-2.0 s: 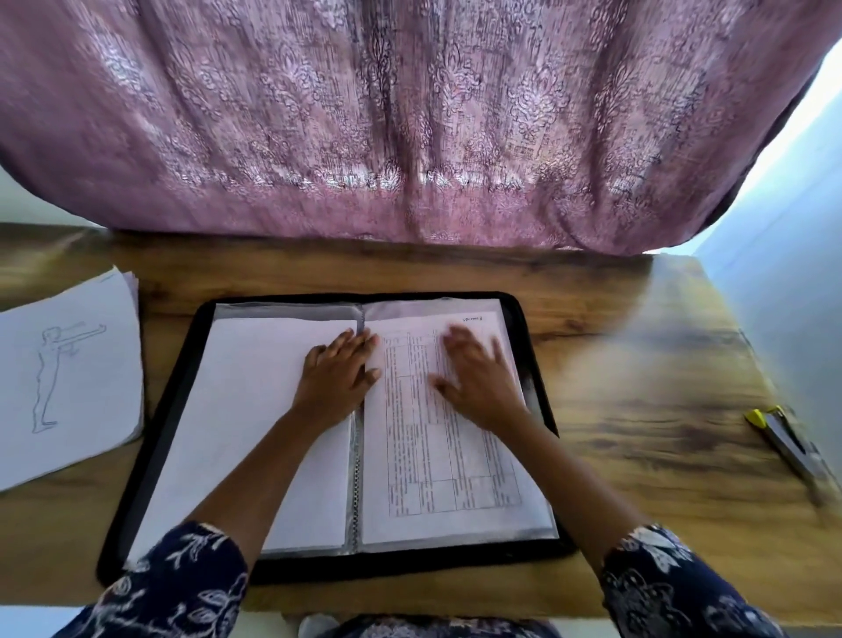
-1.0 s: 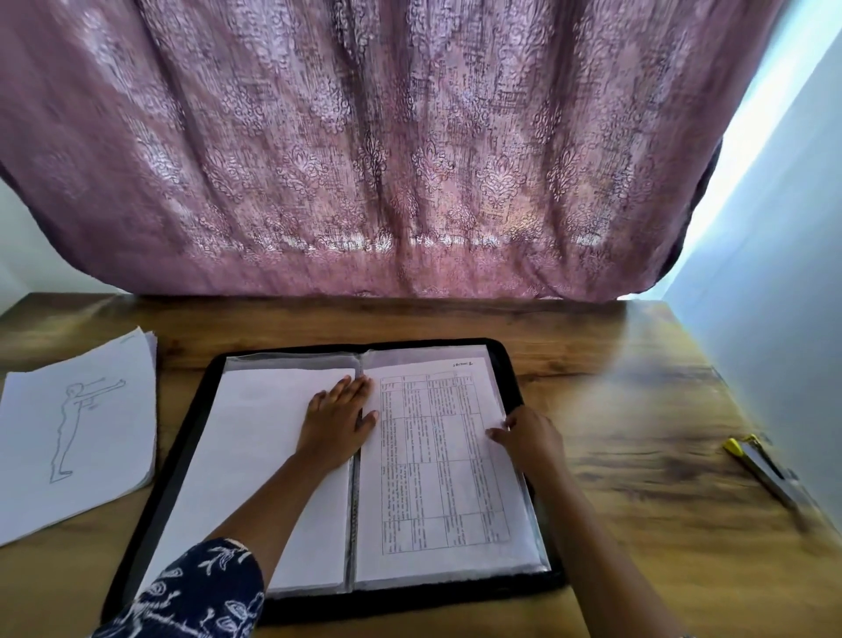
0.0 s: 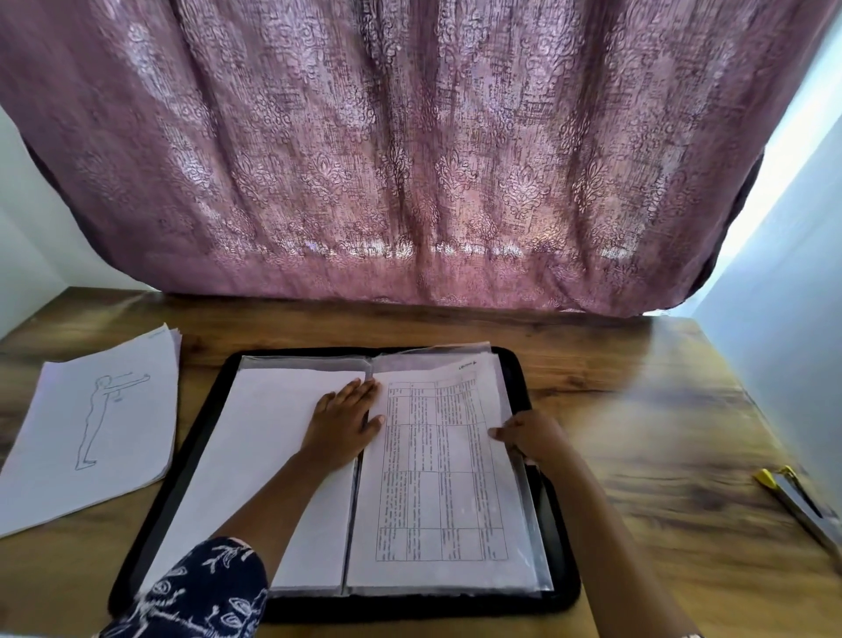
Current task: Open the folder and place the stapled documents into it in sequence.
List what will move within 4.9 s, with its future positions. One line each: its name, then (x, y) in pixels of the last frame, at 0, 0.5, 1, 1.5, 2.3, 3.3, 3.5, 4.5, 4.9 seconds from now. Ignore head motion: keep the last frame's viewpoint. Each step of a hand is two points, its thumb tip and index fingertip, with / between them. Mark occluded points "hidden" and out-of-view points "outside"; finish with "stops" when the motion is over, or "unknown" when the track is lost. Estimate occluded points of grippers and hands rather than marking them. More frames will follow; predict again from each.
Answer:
stapled papers with human figure drawing: (97, 424) (97, 424) (97, 424) (97, 424) (103, 424) (371, 380) (433, 373) (460, 346) (458, 308)
printed table document in plastic sleeve: (441, 471) (322, 443) (275, 477) (282, 448) stops
left hand: (385, 414)/(377, 380) (318, 334)/(337, 354) (222, 359)/(231, 359) (160, 413)/(153, 402) (43, 426)/(48, 417) (356, 386)/(370, 358) (393, 381)/(402, 355) (393, 367)/(385, 358) (394, 372)/(392, 360)
right hand: (491, 433)/(509, 443) (382, 426)/(358, 422) (337, 414)/(332, 399) (249, 419)/(243, 387) (136, 425)/(173, 379) (383, 339)/(376, 363) (434, 355)/(435, 356) (459, 330)/(459, 328) (462, 305)/(460, 304)

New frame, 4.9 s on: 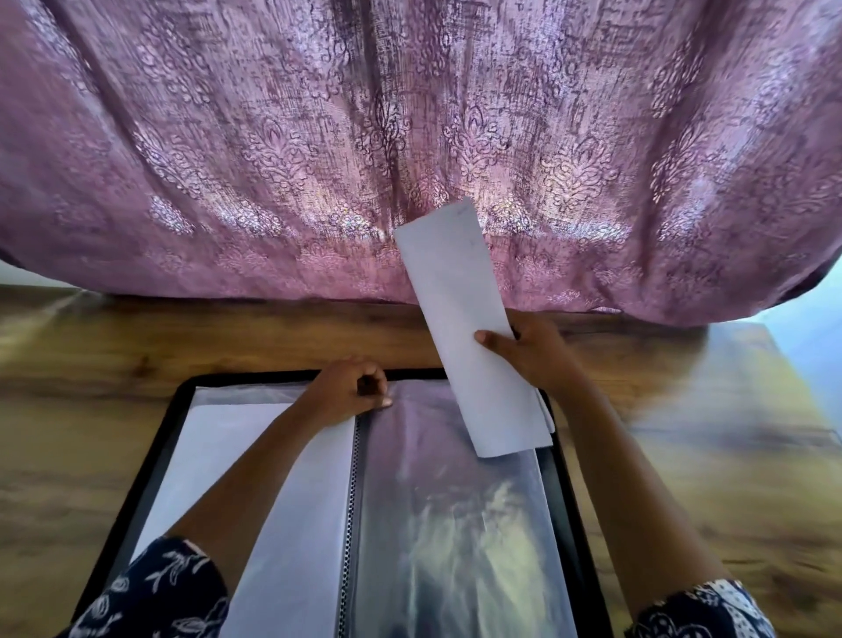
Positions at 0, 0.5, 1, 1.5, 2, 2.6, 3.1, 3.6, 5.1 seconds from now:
stapled papers with human figure drawing: (474, 332) (450, 280) (420, 238) (434, 303) (450, 362) (439, 376) (437, 374) (441, 375) (448, 529)
left hand: (390, 404)/(387, 391) (389, 410)/(392, 394) (386, 400)/(387, 397) (378, 394)/(382, 390) (425, 320)/(429, 332) (375, 353)/(356, 347) (378, 408)/(367, 374) (366, 400)/(365, 368) (344, 388)/(341, 364)
right hand: (479, 330)/(476, 327) (464, 287)/(460, 278) (430, 271)/(426, 250) (448, 323)/(440, 300) (459, 311)/(483, 351) (514, 354)/(501, 341) (490, 418)/(507, 391) (423, 438)/(438, 403) (423, 386)/(415, 386)

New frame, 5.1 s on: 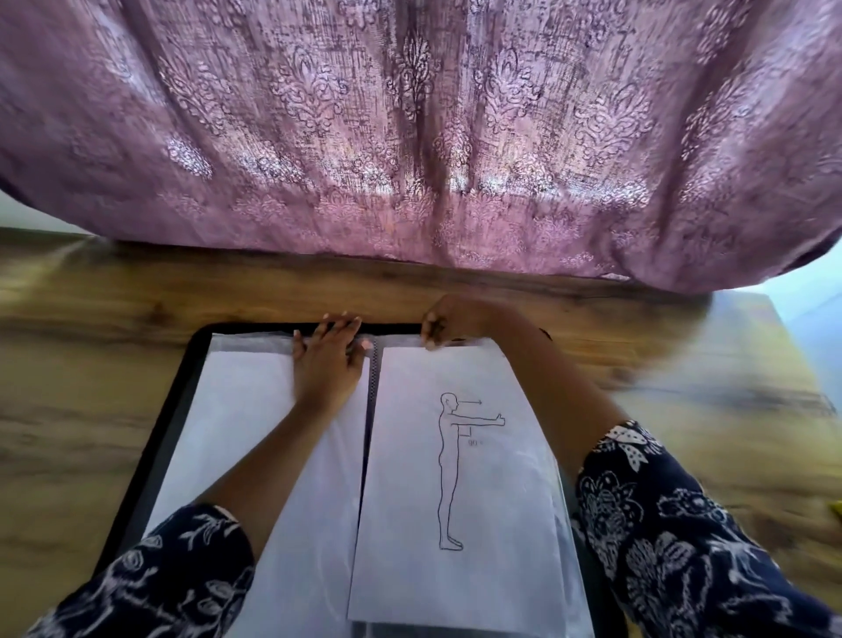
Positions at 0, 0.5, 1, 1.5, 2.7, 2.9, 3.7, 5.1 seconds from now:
stapled papers with human figure drawing: (457, 476) (463, 459) (464, 474) (470, 450) (466, 458) (466, 458) (463, 475) (476, 481)
left hand: (360, 341)/(357, 319) (347, 410)/(357, 391) (357, 515)/(352, 466) (376, 414)/(371, 381) (386, 368)/(376, 344) (385, 368)/(376, 344) (384, 368)/(374, 348) (369, 501)/(351, 444)
right hand: (438, 342)/(430, 342) (468, 318)/(450, 300) (530, 536)/(559, 485) (453, 388)/(452, 355) (461, 335)/(451, 330) (458, 332)/(455, 332) (454, 353)/(449, 338) (492, 383)/(514, 351)

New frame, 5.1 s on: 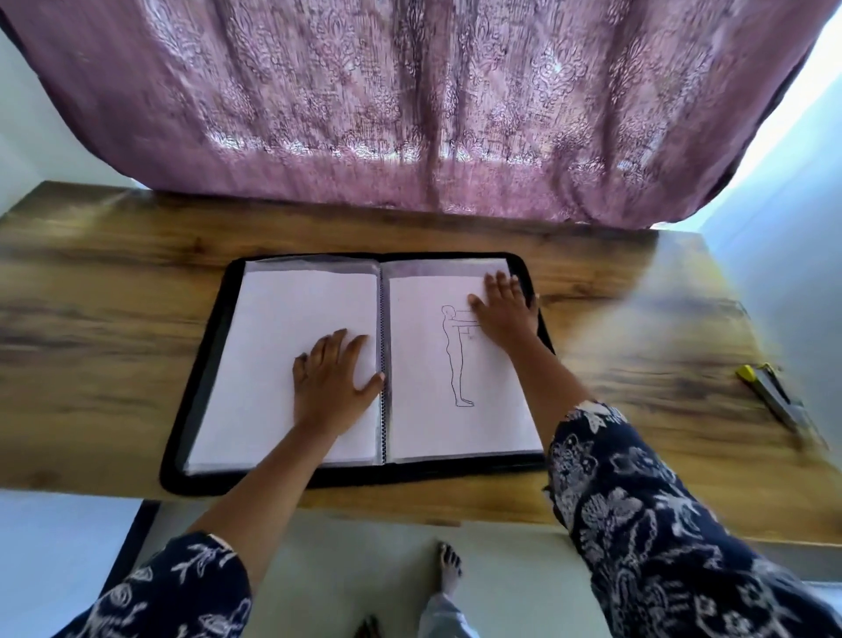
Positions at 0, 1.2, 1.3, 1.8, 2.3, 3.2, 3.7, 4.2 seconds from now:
black and brown zip folder: (383, 366) (336, 443) (301, 426) (276, 395) (272, 388) (441, 395) (395, 376) (395, 379)
stapled papers with human figure drawing: (460, 362) (382, 396) hidden hidden hidden hidden hidden hidden
left hand: (377, 374)/(360, 340) (266, 323)/(318, 316) (168, 311)/(257, 300) (193, 433)/(176, 415) (192, 402)/(204, 396) (425, 450)/(418, 386) (357, 379)/(345, 344) (353, 327)/(327, 298)
right hand: (473, 297)/(491, 276) (467, 362)/(410, 347) (345, 397)/(339, 355) (275, 464)/(294, 399) (302, 434)/(350, 381) (521, 399)/(528, 399) (459, 381)/(464, 343) (395, 301)/(394, 271)

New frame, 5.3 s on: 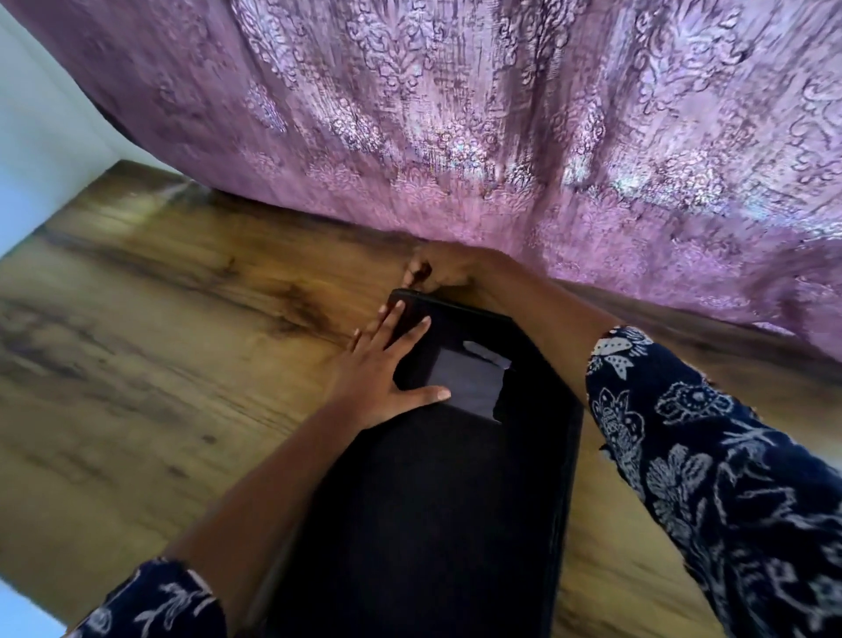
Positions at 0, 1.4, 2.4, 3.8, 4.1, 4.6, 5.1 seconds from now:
black and brown zip folder: (434, 480) (437, 506) (394, 557) (221, 429) (78, 369) outside outside
left hand: (444, 392)/(424, 314) (533, 495)/(542, 408) (290, 590)/(324, 526) (173, 463)/(163, 392) (39, 401)/(47, 346) outside (71, 380)/(76, 346)
right hand: (427, 294)/(410, 289) outside outside (233, 483)/(336, 418) (55, 440)/(192, 354) outside/(82, 338) (132, 421)/(176, 375)

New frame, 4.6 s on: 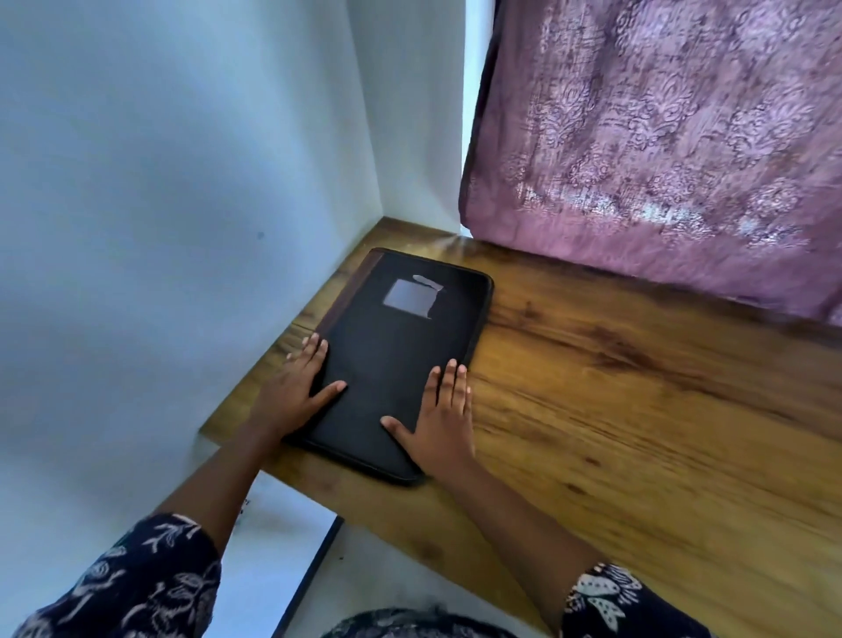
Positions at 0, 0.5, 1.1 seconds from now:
left hand: (343, 381)/(321, 341) (460, 399)/(444, 370) outside
right hand: (385, 411)/(442, 364) (535, 439)/(546, 401) outside

